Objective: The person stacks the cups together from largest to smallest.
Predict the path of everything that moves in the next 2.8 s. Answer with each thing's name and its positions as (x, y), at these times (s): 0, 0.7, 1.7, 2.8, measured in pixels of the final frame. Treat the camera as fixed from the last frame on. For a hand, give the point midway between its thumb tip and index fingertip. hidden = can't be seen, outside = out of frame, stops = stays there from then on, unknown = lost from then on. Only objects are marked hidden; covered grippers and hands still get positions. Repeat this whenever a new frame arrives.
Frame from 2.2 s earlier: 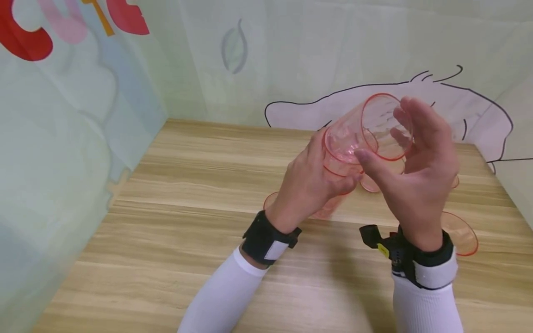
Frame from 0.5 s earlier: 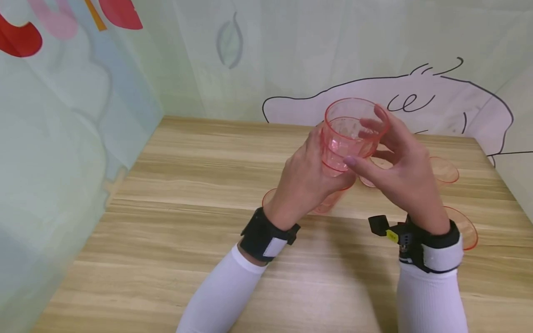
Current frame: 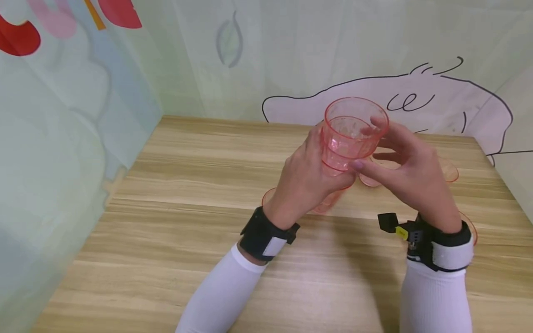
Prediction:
right hand: (351, 145) (359, 144) (367, 144) (370, 146)

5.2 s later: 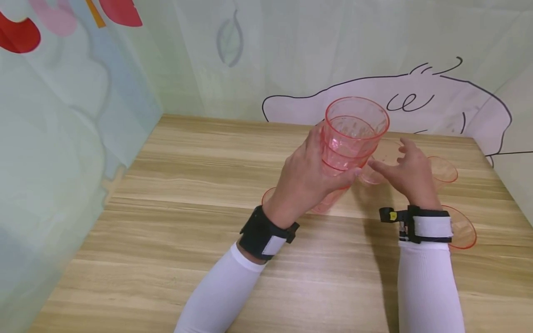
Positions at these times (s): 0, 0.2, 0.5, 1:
clear pink plastic cup: (382, 161) (384, 159) (386, 155) (392, 148)
right hand: (372, 149) (374, 146) (380, 141) (386, 134)

